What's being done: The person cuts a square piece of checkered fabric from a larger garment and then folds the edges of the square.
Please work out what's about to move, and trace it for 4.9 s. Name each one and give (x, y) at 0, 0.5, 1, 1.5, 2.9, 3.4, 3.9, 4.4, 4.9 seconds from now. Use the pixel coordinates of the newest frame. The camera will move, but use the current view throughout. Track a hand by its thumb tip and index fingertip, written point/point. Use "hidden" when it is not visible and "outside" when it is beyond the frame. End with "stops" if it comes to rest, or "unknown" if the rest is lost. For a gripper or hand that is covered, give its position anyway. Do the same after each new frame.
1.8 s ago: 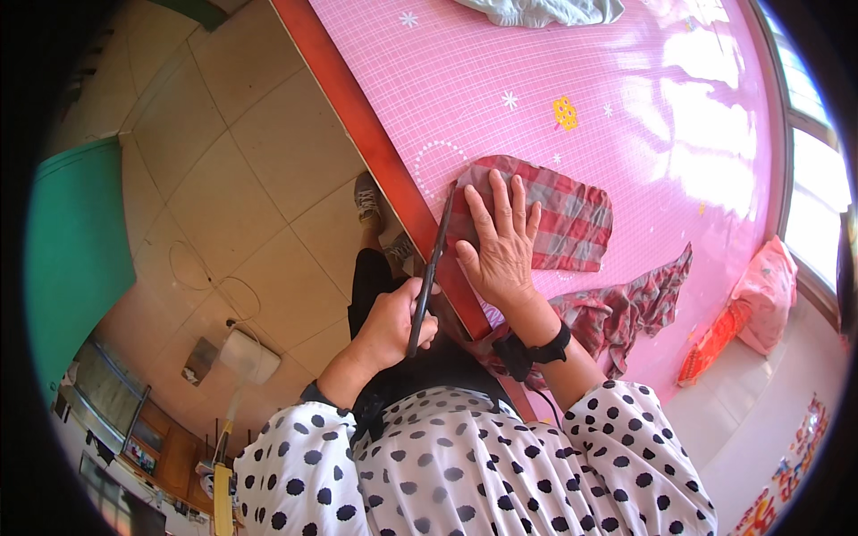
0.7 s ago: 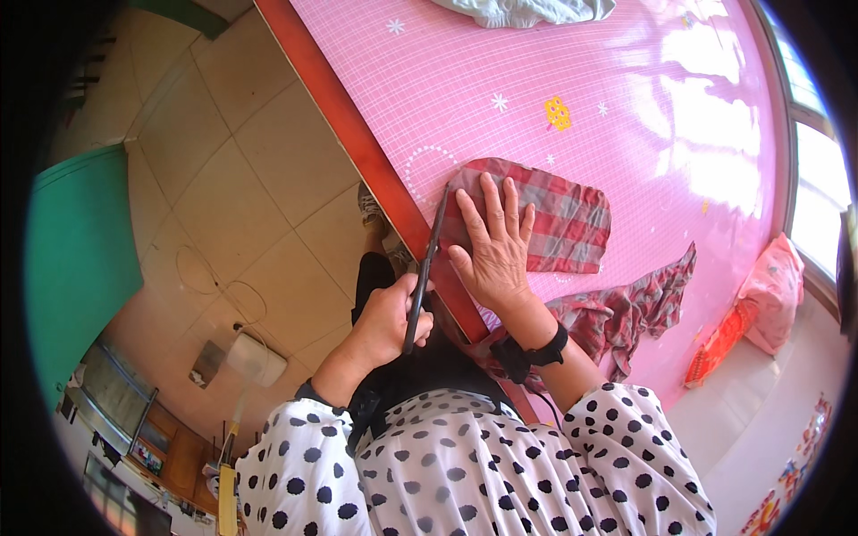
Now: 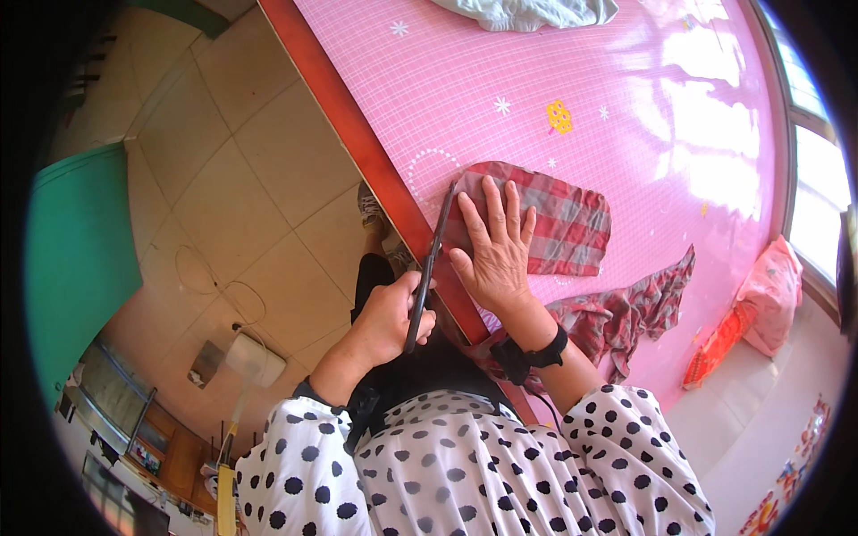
black scissors: (429, 267) (420, 256) (430, 255) (431, 253) (438, 247) (415, 184) (588, 113) (660, 73) (647, 194)
square red checkered fabric piece: (531, 221) (531, 221) (531, 221) (531, 221) (531, 221) (528, 212) (536, 205) (567, 167) (558, 154)
left hand: (432, 315)/(430, 290) (432, 303)/(430, 280) (417, 310)/(411, 275) (423, 307)/(413, 275) (440, 296)/(434, 282) (445, 243)/(429, 204) (573, 151)/(574, 121) (657, 134)/(659, 99) (638, 244)/(646, 212)

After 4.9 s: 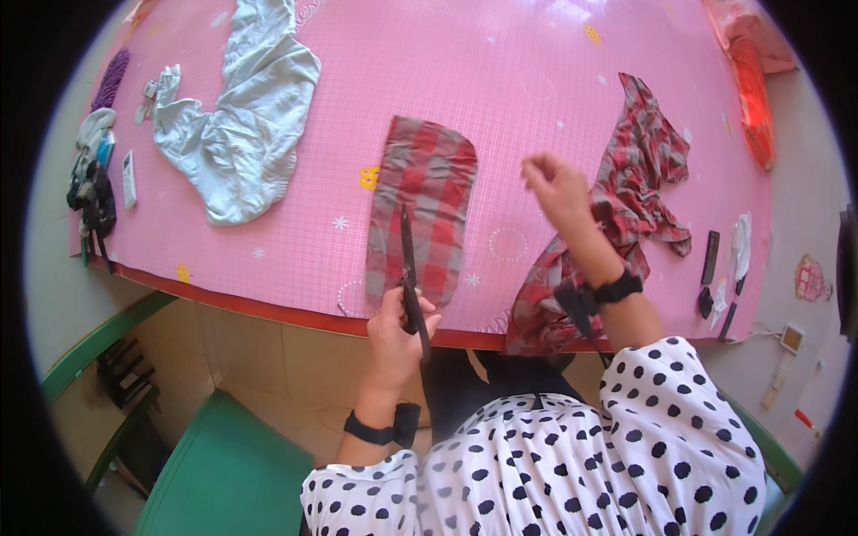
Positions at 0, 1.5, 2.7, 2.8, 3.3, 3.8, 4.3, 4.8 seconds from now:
black scissors: (409, 279) (417, 242) (355, 312) (353, 300) (373, 341) (386, 314) (384, 303) (423, 294)
square red checkered fabric piece: (422, 214) (429, 200) (384, 214) (384, 213) (383, 198) stops
left hand: (436, 314)/(416, 295) (445, 274)/(426, 257) (369, 328)/(354, 306) (365, 324)/(350, 301) (377, 358)/(366, 338) (359, 347)/(365, 314) (353, 331)/(368, 310) (404, 323)/(416, 309)
right hand: (524, 167)/(523, 166) (447, 269)/(451, 274) (430, 269)/(417, 223) (431, 269)/(419, 221) (453, 274)/(441, 242) (492, 288)/(489, 268) (476, 285)/(475, 286) (491, 284)/(481, 286)

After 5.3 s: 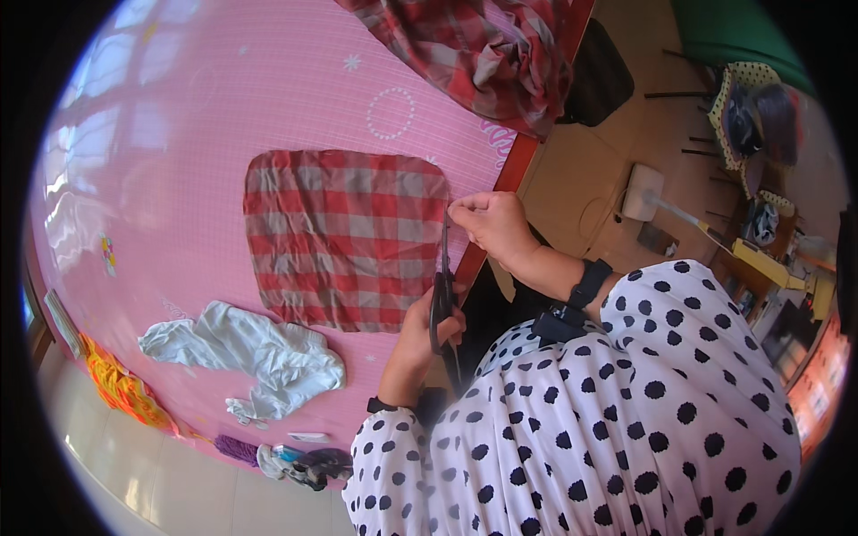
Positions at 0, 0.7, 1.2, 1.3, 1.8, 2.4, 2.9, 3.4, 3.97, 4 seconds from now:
black scissors: (444, 277) (446, 271) (444, 265) (444, 264) (445, 263) (450, 258) (449, 258) (447, 252) (453, 255) (454, 256)
left hand: (458, 325)/(460, 289) (461, 321)/(465, 289) (456, 315)/(462, 281) (456, 314)/(461, 280) (462, 309)/(465, 284) (470, 308)/(471, 278) (466, 307)/(470, 272) (461, 304)/(467, 270) (469, 308)/(472, 270) (469, 309)/(472, 270)
right hand: (450, 209)/(448, 212) (455, 206)/(452, 208) (455, 204)/(451, 205) (454, 204)/(451, 205) (457, 206)/(454, 206) (462, 203)/(461, 199) (458, 207)/(459, 207) (457, 210)/(458, 210) stops

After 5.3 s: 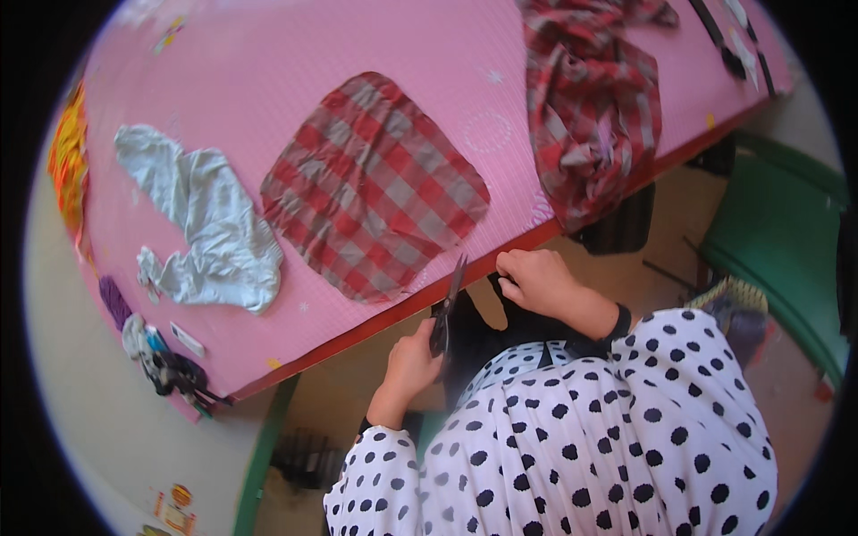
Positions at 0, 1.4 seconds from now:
black scissors: (448, 306) (211, 415)
left hand: (442, 355)/(439, 325) (235, 426)/(226, 427)
right hand: (505, 282)/(514, 277) (401, 323)/(373, 291)

